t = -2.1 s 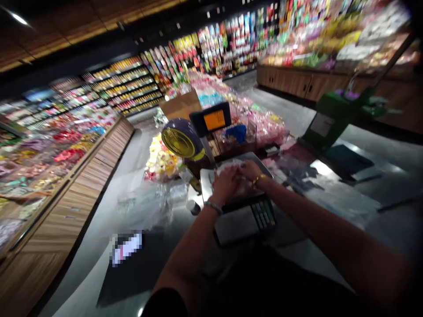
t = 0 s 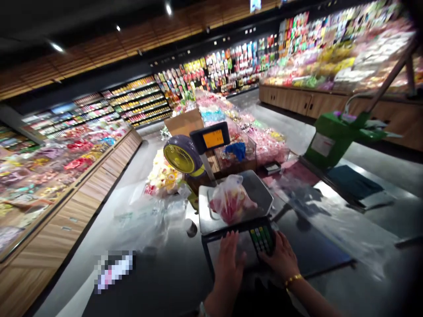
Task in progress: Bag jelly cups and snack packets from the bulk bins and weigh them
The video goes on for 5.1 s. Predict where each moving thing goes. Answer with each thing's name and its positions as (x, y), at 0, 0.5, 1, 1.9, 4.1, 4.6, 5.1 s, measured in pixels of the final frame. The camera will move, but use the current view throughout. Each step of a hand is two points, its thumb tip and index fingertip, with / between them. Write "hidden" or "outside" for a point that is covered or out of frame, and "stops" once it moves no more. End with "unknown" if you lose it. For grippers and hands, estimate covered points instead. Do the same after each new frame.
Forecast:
plastic bag of pink snacks: (231, 200) (231, 200) (231, 200) (240, 198) outside outside hidden
left hand: (242, 254)/(239, 232) (246, 256)/(243, 235) (253, 254)/(248, 233) (239, 188)/(229, 181) outside unknown
right hand: (262, 251)/(273, 230) (281, 232)/(277, 235) (273, 234)/(274, 236) (270, 218)/(270, 219) outside unknown

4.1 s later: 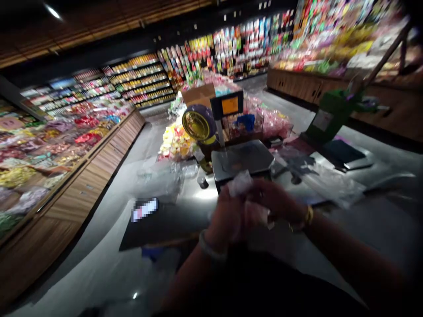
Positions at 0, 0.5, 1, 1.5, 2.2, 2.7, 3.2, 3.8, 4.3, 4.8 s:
plastic bag of pink snacks: (246, 208) (281, 282) outside outside outside outside outside outside outside outside
left hand: (250, 196)/(246, 189) (279, 259)/(257, 252) outside/(248, 298) outside unknown
right hand: (247, 201)/(247, 197) (296, 248)/(282, 233) outside/(276, 311) (241, 304)/(239, 300) outside outside outside outside outside outside

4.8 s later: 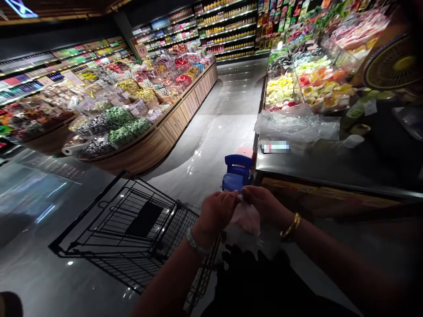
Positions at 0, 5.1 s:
right hand: (241, 188)/(244, 201) (230, 70)/(230, 71)

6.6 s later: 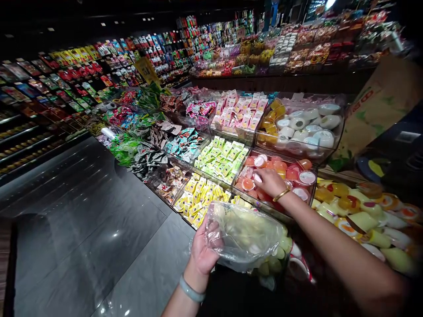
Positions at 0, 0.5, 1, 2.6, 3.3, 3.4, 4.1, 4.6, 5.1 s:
clear plastic bag for jelly cups: (242, 236) (241, 228) (241, 223) (240, 229) (239, 226) stops
red jelly cup with white lid: (257, 178) (245, 222) hidden (239, 249) (236, 253) stops
red jelly cup with white lid: hidden hidden (258, 182) hidden (254, 248) stops
yellow jelly cup: hidden (260, 171) (260, 171) (260, 171) (258, 173) (258, 173) (253, 189) (239, 220) (239, 221)
left hand: (209, 217)/(214, 210) (218, 206)/(222, 205) (218, 203)/(222, 197) (217, 205)/(222, 201) (212, 209)/(219, 201) (212, 210)/(219, 202) (214, 210)/(220, 203) (216, 209)/(220, 207) (216, 209)/(215, 220)
right hand: (255, 179)/(255, 172) (242, 227)/(236, 216) (256, 180)/(255, 181) unknown

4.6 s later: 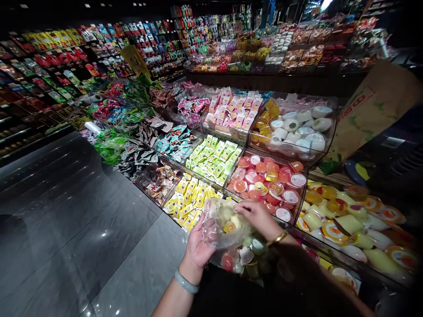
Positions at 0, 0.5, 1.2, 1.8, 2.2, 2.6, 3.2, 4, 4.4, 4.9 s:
clear plastic bag for jelly cups: (229, 232) (229, 232) (229, 233) (227, 234) (226, 235) (227, 234) (225, 235) (222, 234) (222, 235) (222, 238)
yellow jelly cup: (271, 176) (272, 176) (250, 194) (227, 226) (227, 226) (228, 226) hidden hidden hidden hidden
orange-red jelly cup: (255, 195) (255, 195) (255, 195) (255, 195) (255, 195) (255, 197) (229, 216) (218, 226) (217, 226) hidden
orange-red jelly cup: (240, 186) (240, 186) (240, 186) (240, 186) (240, 186) (240, 186) (240, 186) (239, 186) (241, 183) (219, 226)
left hand: (206, 215)/(210, 212) (206, 214)/(204, 226) (205, 214)/(204, 228) (204, 216)/(202, 230) (203, 218)/(201, 232) (205, 218)/(203, 229) (206, 216)/(205, 224) (201, 219)/(198, 232) (200, 219)/(200, 229) (201, 219)/(203, 223)
right hand: (237, 206)/(235, 210) (277, 173)/(284, 176) (259, 188)/(259, 195) (241, 208)/(240, 212) (255, 201)/(257, 188) (255, 203)/(254, 192) (226, 224)/(228, 211) (239, 190)/(242, 183) (238, 188)/(243, 179) (219, 234)/(217, 216)

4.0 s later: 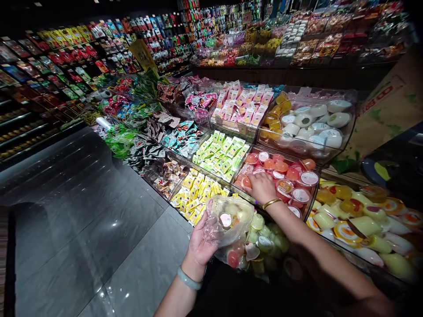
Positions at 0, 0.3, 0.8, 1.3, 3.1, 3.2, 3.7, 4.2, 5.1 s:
clear plastic bag for jelly cups: (229, 229) (229, 229) (229, 233) (229, 232) (240, 226) (240, 225) (244, 226) (242, 226) (237, 225)
orange-red jelly cup: (247, 182) (248, 180) (225, 221) (228, 224) (237, 220) (237, 220) (237, 222) hidden hidden
pale yellow jelly cup: (268, 185) (268, 185) (268, 185) (268, 185) (255, 195) (250, 199) (250, 217) hidden hidden
amber jelly cup with printed lid: (285, 188) (285, 188) (285, 188) (285, 188) (285, 188) (285, 188) (285, 188) (284, 188) (245, 213)
left hand: (208, 213)/(206, 226) (207, 213)/(207, 223) (208, 213)/(210, 217) (204, 212)/(208, 207) (217, 209)/(217, 216) (217, 209)/(217, 216) (218, 210)/(216, 220) unknown
right hand: (246, 186)/(249, 179) (246, 184)/(251, 175) (226, 229)/(224, 211) (249, 228)/(243, 231) (265, 198)/(263, 199) (260, 201)/(259, 203) (284, 190)/(283, 190) (288, 184)/(288, 181) (258, 217)/(250, 219)

